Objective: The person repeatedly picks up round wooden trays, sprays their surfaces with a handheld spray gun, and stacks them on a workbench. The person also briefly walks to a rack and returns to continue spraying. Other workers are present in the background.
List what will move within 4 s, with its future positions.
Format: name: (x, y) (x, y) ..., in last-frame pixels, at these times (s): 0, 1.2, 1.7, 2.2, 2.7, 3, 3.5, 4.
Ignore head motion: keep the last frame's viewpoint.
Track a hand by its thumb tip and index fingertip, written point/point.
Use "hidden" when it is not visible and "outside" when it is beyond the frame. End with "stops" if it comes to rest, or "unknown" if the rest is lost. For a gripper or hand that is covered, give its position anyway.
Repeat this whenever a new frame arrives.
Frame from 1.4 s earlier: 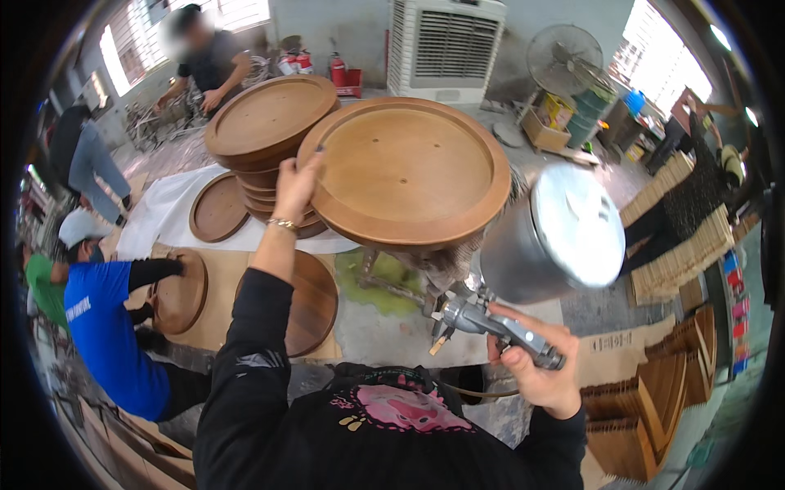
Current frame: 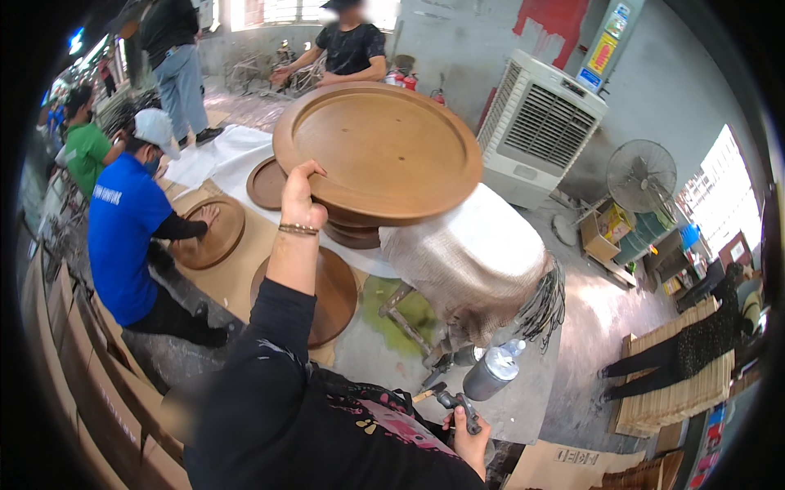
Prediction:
metal spray gun with paint cup: (469, 396) (433, 360) (435, 368) (433, 338) hidden hidden hidden (444, 393)
large round wooden tray: (378, 151) (362, 131) stops
round wooden tray: (313, 298) (313, 298) (313, 298) (310, 305) (318, 316) (318, 307) (310, 300) (302, 301)
left hand: (320, 167)/(318, 163) (294, 134)/(306, 158) (270, 289)/(254, 281) (301, 255)/(291, 257) (305, 258)/(294, 271) (308, 259)/(296, 266) (294, 273)/(295, 275) (284, 325)/(282, 309)
right hand: (458, 407)/(451, 415) (422, 372)/(424, 374) (421, 385)/(423, 391) (406, 361)/(413, 370) (402, 318)/(407, 329) (395, 313)/(400, 323) (398, 337)/(402, 346) (436, 409)/(431, 406)

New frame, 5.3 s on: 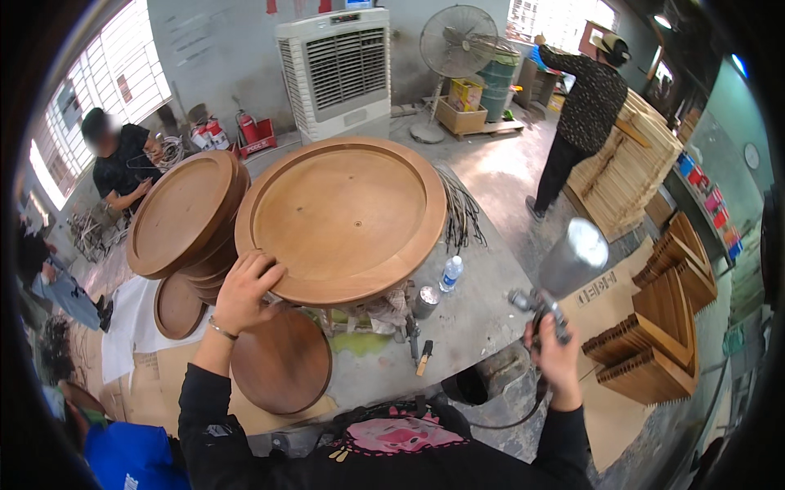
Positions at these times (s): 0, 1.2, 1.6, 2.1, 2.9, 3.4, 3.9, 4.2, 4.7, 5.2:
metal spray gun with paint cup: (549, 294) (550, 239) (513, 169) (519, 187) (517, 276) (497, 283) (508, 260) (462, 307) (470, 305) (482, 288)
round wooden tray: (341, 219) (331, 217) (328, 216) (328, 218) (328, 223) (322, 224) (319, 220) stops
left hand: (280, 302)/(284, 271) (288, 301)/(283, 261) (282, 302)/(276, 265) (284, 302)/(276, 264) (304, 306)/(289, 271) (295, 304)/(268, 248) (293, 300)/(264, 239) (329, 301)/(297, 244) (315, 297)/(291, 246) (309, 295)/(281, 246)
right hand: (544, 314)/(534, 299) (574, 236)/(535, 233) (518, 160)/(505, 188) (530, 183)/(507, 193) (550, 288)/(506, 280) (529, 297)/(488, 284) (517, 279)/(489, 270) (506, 330)/(460, 303) (485, 331)/(469, 301) (486, 311)/(474, 291)

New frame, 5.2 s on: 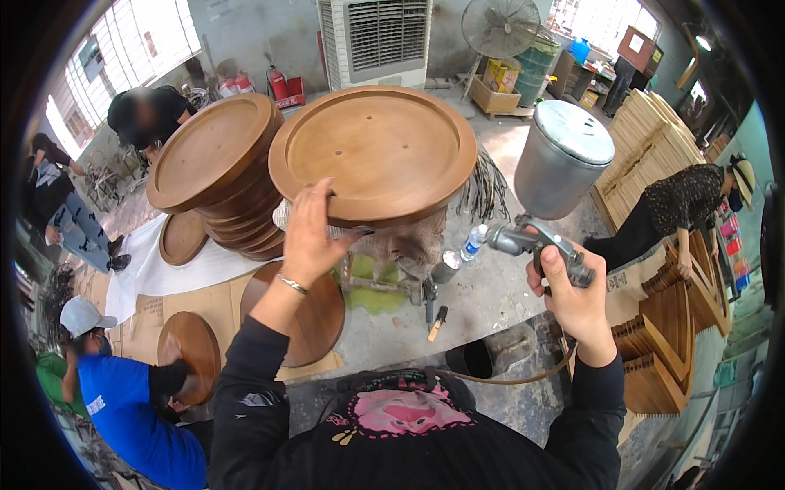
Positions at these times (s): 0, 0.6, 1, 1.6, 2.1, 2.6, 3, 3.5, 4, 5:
metal spray gun with paint cup: (537, 228) (528, 239) (551, 224) (530, 239) (523, 244) (517, 245) (522, 232) (523, 230) (523, 241) (495, 253)
round wooden tray: (372, 153) (372, 153) (376, 153) (381, 152) (380, 149) (382, 148) (384, 149) (384, 150) (389, 149) (382, 150)
left hand: (349, 231)/(331, 174) (372, 239)/(353, 171) (355, 230)/(336, 167) (356, 230)/(337, 168) (368, 230)/(350, 170) (370, 230)/(352, 166) (347, 225)/(330, 169) (366, 230)/(345, 167) (368, 229)/(351, 167) (355, 227)/(350, 167)
right hand: (542, 247)/(525, 233) (549, 258)/(525, 240) (551, 246)/(535, 232) (550, 257)/(524, 240) (541, 263)/(516, 245) (531, 269)/(514, 244) (527, 259)/(510, 236) (537, 249)/(513, 232) (541, 265)/(518, 241) (516, 287)/(497, 255)

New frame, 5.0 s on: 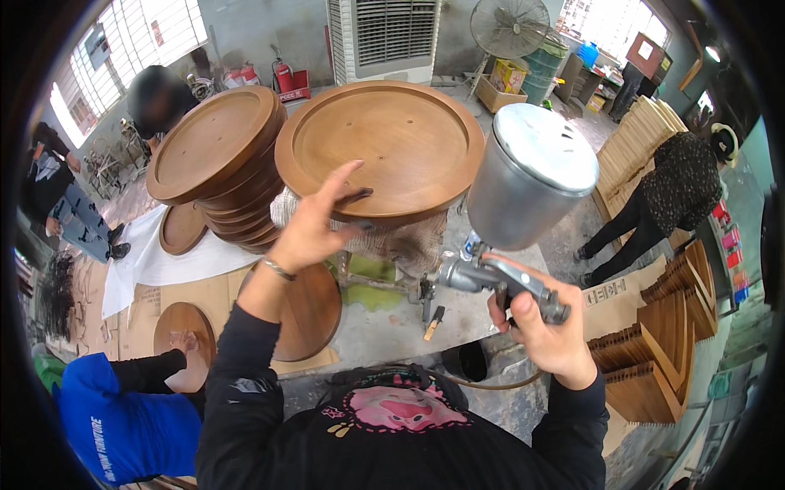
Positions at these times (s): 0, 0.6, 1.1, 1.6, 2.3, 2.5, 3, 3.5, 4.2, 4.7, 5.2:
metal spray gun with paint cup: (493, 260) (452, 238) (433, 227) (613, 261) (558, 293) (540, 293) (524, 291) hidden hidden (482, 285) (492, 292)
round wooden tray: (380, 149) (363, 155) (363, 155) (378, 151) (379, 219) (362, 224) (182, 130) (191, 110) (212, 106) (221, 109) (215, 113)
left hand: (353, 226)/(349, 165) (227, 144)/(222, 143) (238, 145)/(229, 146) (308, 171)/(276, 171) (321, 263)/(302, 249) (300, 271)/(288, 261) (174, 177)/(167, 173) (178, 137)/(171, 154) (192, 130)/(186, 151) (193, 142)/(187, 150) (177, 148)/(159, 161)
right hand: (513, 296)/(495, 261) (460, 287)/(449, 241) (434, 284)/(426, 231) (620, 278)/(608, 259) (559, 301)/(549, 309) (543, 298)/(533, 318) (522, 300)/(507, 315) (489, 323)/(483, 323) (473, 299)/(467, 300) (482, 291)/(472, 306) (490, 297)/(478, 307)

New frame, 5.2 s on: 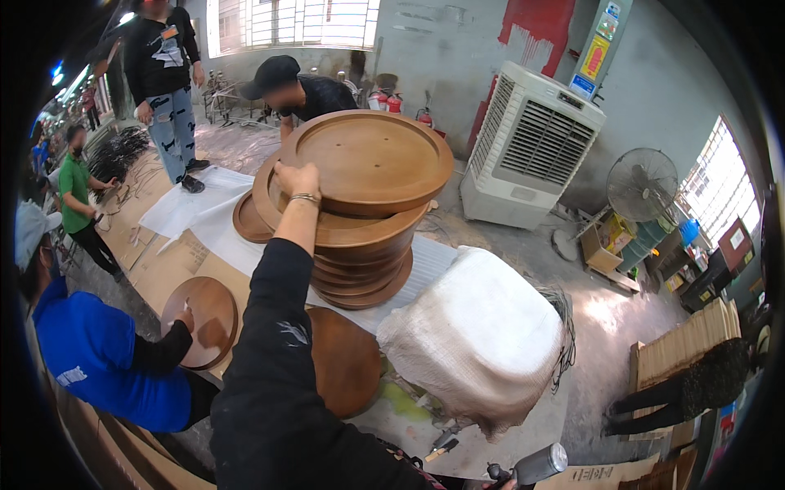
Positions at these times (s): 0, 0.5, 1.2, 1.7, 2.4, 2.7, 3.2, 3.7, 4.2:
metal spray gun with paint cup: (518, 473) (514, 466) (497, 471) (497, 481) (490, 484) (484, 485) (484, 474) stops
left hand: (306, 165)/(280, 162) (265, 194)/(246, 194) (294, 192)/(276, 192) (293, 350)/(270, 346) (280, 374)/(282, 386) (281, 380)/(286, 396) (278, 382)/(285, 393) (280, 393)/(288, 405) (288, 399)/(297, 411)
right hand: (514, 477)/(498, 477) (512, 470)/(500, 469) (496, 475)/(481, 475) (492, 486)/(482, 488) outside outside (484, 481)/(468, 488) stops

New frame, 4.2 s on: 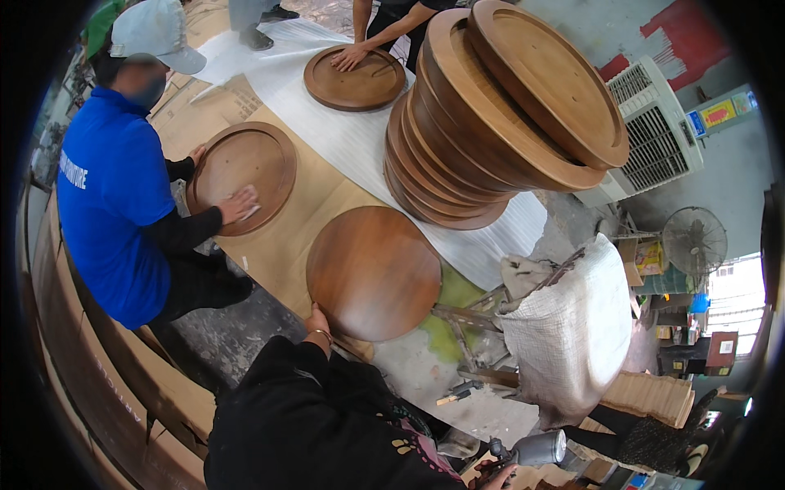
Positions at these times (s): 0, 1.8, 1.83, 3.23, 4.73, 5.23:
metal spray gun with paint cup: (515, 453) (540, 455) (541, 457) (655, 439) outside outside
round wooden tray: (374, 273) (694, 457) (693, 448) (620, 380) (623, 370) (622, 369)
left hand: (314, 301)/(318, 314) (537, 482)/(604, 486) (563, 455)/(621, 460) (528, 365)/(573, 352) (542, 386)/(600, 367) (540, 371)/(601, 344)
right hand: (509, 462)/(496, 464) (527, 463)/(523, 455) (528, 465)/(526, 456) (660, 443)/(637, 442) outside outside/(593, 487)

